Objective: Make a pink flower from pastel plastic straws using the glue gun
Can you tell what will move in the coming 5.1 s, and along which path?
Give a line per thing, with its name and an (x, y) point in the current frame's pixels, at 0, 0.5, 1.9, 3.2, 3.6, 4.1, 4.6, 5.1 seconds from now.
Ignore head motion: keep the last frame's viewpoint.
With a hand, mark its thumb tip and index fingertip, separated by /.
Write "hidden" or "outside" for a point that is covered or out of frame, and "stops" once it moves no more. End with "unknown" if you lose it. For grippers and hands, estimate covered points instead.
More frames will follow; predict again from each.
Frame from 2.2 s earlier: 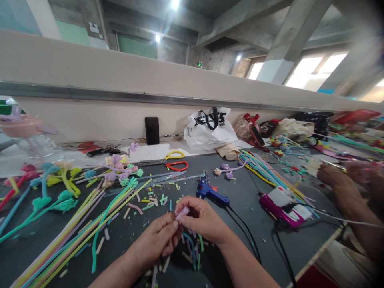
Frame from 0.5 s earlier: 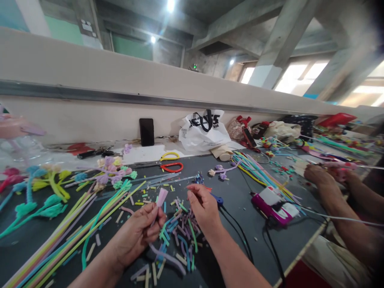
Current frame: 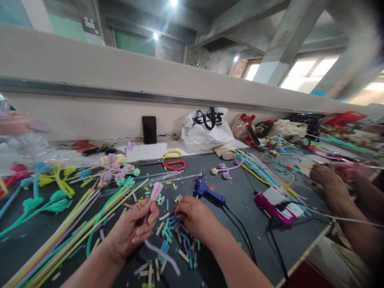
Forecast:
pink flower with long stem: (155, 194) (162, 197) (176, 210) (178, 222) (177, 214) (169, 206) stops
blue hot glue gun: (208, 191) (208, 191) (208, 191) (208, 191) (208, 191) (206, 191) (222, 191) (207, 226)
left hand: (152, 204)/(153, 211) (160, 208)/(158, 217) (170, 223)/(169, 233) (174, 220)/(186, 232) (178, 221)/(182, 225) (175, 213)/(174, 219) (175, 214)/(175, 217) (177, 214)/(175, 221)
right hand: (180, 216)/(176, 217) (182, 213)/(176, 215) (185, 200)/(187, 198) (183, 219)/(177, 214) (196, 197)/(192, 179) (217, 202)/(212, 186) (214, 196)/(210, 194) (194, 242)/(199, 244)

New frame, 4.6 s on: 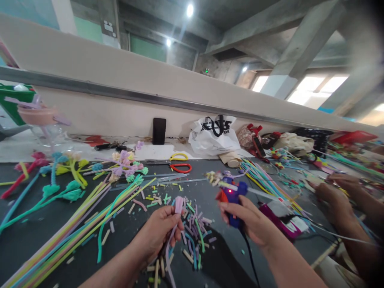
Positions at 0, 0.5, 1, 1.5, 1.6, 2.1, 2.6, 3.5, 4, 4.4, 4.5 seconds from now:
blue hot glue gun: (232, 197) (215, 229) (214, 231) (214, 230) (214, 229) (223, 223) (213, 195) (217, 198) stops
left hand: (184, 215)/(183, 218) (185, 215)/(182, 222) (184, 216)/(182, 223) (183, 216)/(181, 224) (183, 216)/(182, 224) (184, 216)/(182, 221) (178, 210)/(179, 208) (183, 216)/(184, 218) stops
right hand: (223, 201)/(217, 198) (201, 243)/(205, 247) (202, 245)/(203, 245) (202, 243)/(203, 246) (202, 242)/(203, 247) (210, 230)/(212, 235) (216, 204)/(218, 191) (188, 214)/(187, 219) (192, 215)/(186, 222) (188, 211)/(184, 214) (190, 211)/(185, 210)

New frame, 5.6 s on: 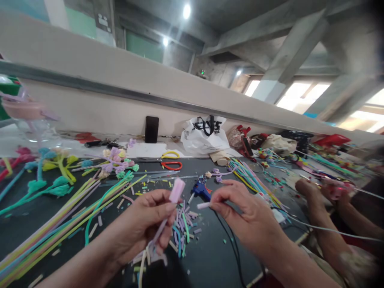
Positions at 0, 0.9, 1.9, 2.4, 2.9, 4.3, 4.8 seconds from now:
pink flower with long stem: (176, 193) (205, 247) (197, 257) (193, 258) (192, 248) (181, 198) (181, 201)
short pink straw piece: (203, 206) (214, 253) (202, 255) hidden hidden hidden hidden
left hand: (179, 207)/(177, 211) (206, 267)/(201, 271) (193, 274)/(192, 275) (204, 260)/(187, 277) (193, 251)/(181, 266) (170, 187)/(172, 190) (179, 181)/(177, 189)
right hand: (214, 201)/(215, 209) (225, 248)/(223, 255) (218, 247)/(211, 257) (215, 249)/(205, 258) (211, 235)/(201, 226) (178, 202)/(181, 185) (180, 203)/(183, 181)

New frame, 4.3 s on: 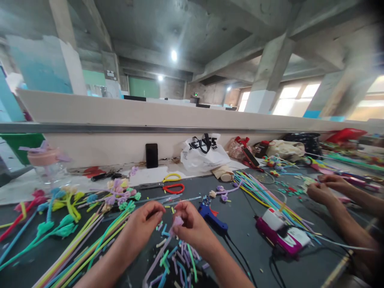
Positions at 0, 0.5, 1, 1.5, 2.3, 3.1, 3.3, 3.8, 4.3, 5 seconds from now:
pink flower with long stem: (176, 225) (176, 228) (184, 215) (182, 218) (183, 218) (182, 202) (183, 204) (174, 198) (178, 203) (195, 201)
left hand: (164, 214)/(167, 217) (173, 207)/(172, 216) (182, 219)/(176, 231) (179, 220)/(175, 229) (179, 213)/(173, 224) (177, 207)/(172, 217) (178, 208)/(175, 216) (170, 204)/(167, 213) (169, 205)/(167, 214) (184, 220)/(183, 220)
right hand: (174, 231)/(176, 211) (174, 231)/(178, 206) (185, 214)/(183, 208) (186, 212)/(182, 212) (187, 213)/(186, 212) (182, 214)/(182, 223) (179, 217)/(180, 219) (182, 219)/(186, 226) (180, 215)/(181, 226) (191, 209)/(193, 210)

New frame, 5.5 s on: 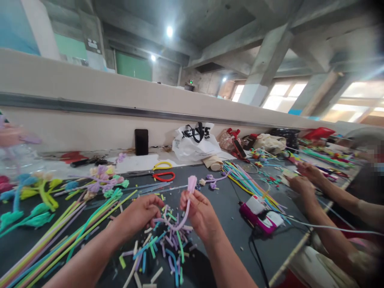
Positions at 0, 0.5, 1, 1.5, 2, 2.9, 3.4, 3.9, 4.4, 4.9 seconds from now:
pink flower with long stem: (191, 186) (168, 202) (160, 208) (159, 207) (161, 205) (161, 205) (164, 209) (166, 212) stops
left hand: (161, 212)/(164, 210) (168, 204)/(172, 205) (163, 212)/(165, 204) (166, 210)/(165, 207) (166, 205)/(165, 203) (169, 208)/(167, 207) (166, 211)/(168, 211) (167, 211)/(167, 214) (164, 212)/(165, 215) (163, 214)/(165, 219)
right hand: (190, 194)/(189, 198) (173, 213)/(168, 218) (167, 219)/(164, 224) (166, 217)/(165, 222) (164, 217)/(165, 222) (167, 210)/(172, 208) (170, 210)/(174, 208) (170, 211)/(174, 209) (169, 209)/(171, 209) (167, 214)/(172, 213)

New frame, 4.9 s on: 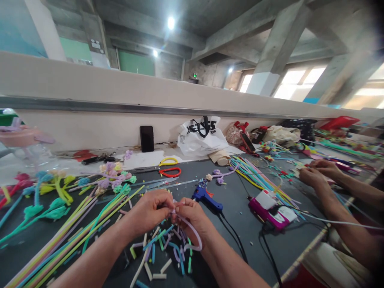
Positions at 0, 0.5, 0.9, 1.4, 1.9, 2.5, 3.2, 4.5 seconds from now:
pink flower with long stem: (174, 210) (164, 213) (164, 217) (161, 218) (159, 217) (168, 201) (175, 199) (163, 231)
left hand: (170, 210)/(172, 214) (161, 212)/(163, 213) (159, 214)/(162, 218) (156, 215)/(162, 216) (156, 216)/(161, 214) (167, 210)/(175, 193) (178, 208)/(184, 204) (157, 233)/(166, 249)
right hand: (174, 209)/(179, 209) (167, 208)/(165, 223) (166, 213)/(167, 221) (159, 221)/(160, 224) (161, 213)/(163, 229) (168, 209)/(171, 217) (175, 206)/(171, 210) (159, 233)/(159, 233)

